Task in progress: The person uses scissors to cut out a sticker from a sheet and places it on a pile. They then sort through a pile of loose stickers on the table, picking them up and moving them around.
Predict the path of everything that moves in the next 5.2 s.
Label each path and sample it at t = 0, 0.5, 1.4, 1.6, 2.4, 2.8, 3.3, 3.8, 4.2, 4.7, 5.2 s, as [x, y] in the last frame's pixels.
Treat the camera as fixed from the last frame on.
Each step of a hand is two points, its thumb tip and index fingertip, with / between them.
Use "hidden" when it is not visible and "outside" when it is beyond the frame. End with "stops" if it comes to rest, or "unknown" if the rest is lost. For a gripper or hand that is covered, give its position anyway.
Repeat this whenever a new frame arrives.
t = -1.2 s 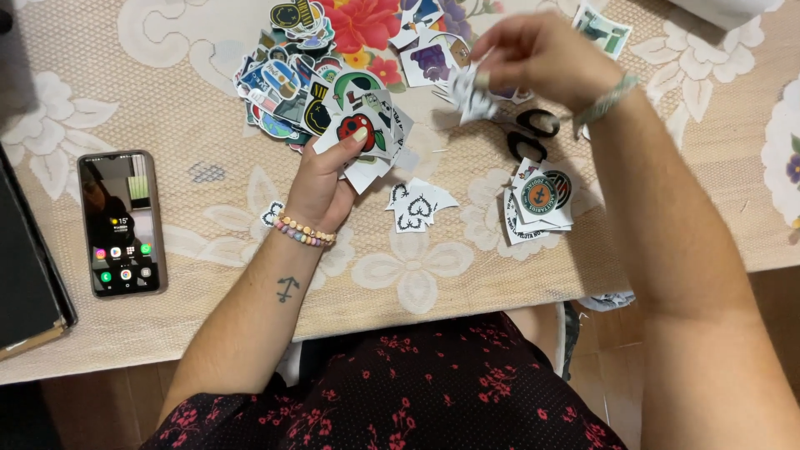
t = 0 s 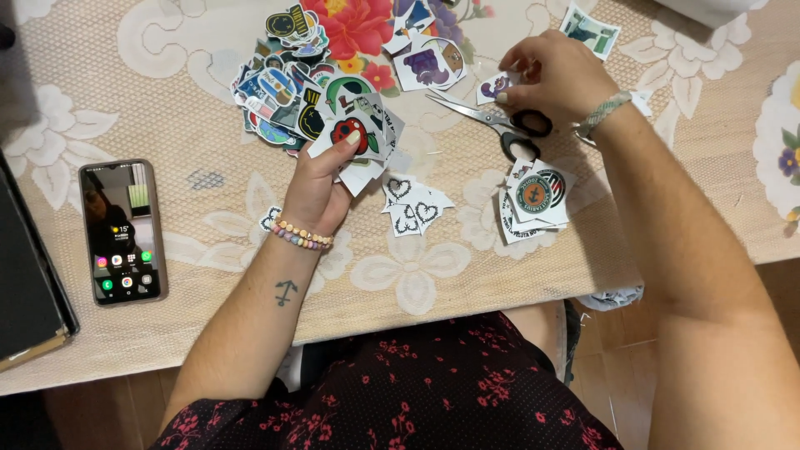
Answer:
small purple character sticker: [496, 87] [510, 63] [623, 110] [623, 110] [623, 110] hidden hidden hidden hidden hidden hidden
square sticker with purple figure: [421, 65] [421, 65] [421, 65] [416, 62] [548, 174] [632, 116] [631, 102] stops
round three bears sticker: [446, 60] [446, 60] [442, 64] [441, 65] [531, 205] stops
white sticker with black heart outline: hidden [509, 92] [509, 92] [509, 92] [509, 92] [509, 92] [507, 92] [510, 94] [422, 196] [417, 182] [417, 182]
right hand: [500, 96]/[505, 72] [534, 59]/[537, 56] [442, 68]/[443, 51] [421, 80]/[432, 40] [554, 176]/[548, 171] [636, 123]/[645, 116] [508, 94]/[510, 75] [517, 91]/[522, 83] [419, 206]/[419, 183] unknown

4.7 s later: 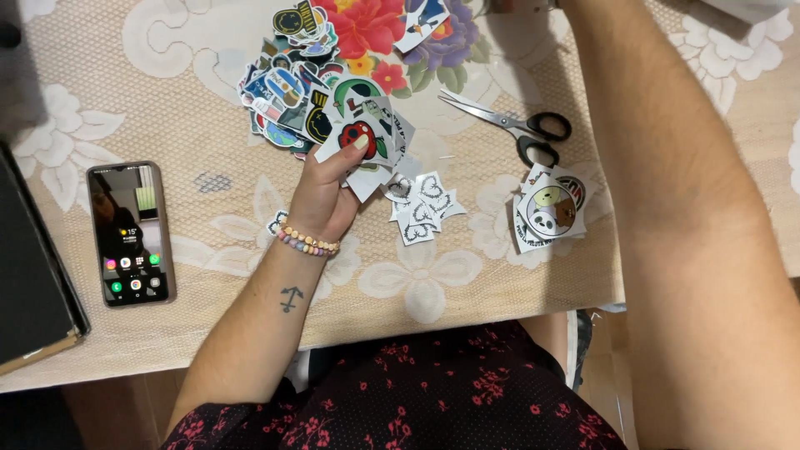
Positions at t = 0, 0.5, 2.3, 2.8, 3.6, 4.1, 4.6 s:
small white cut-out sticker: hidden [568, 21] [642, 119] hidden hidden hidden hidden
blue and orange character sticker: [430, 13] [430, 13] hidden [684, 131] [682, 140] [682, 140] hidden
narrow sticker with slim figure: [414, 35] [414, 35] hidden hidden [474, 172] [589, 205] [674, 127]

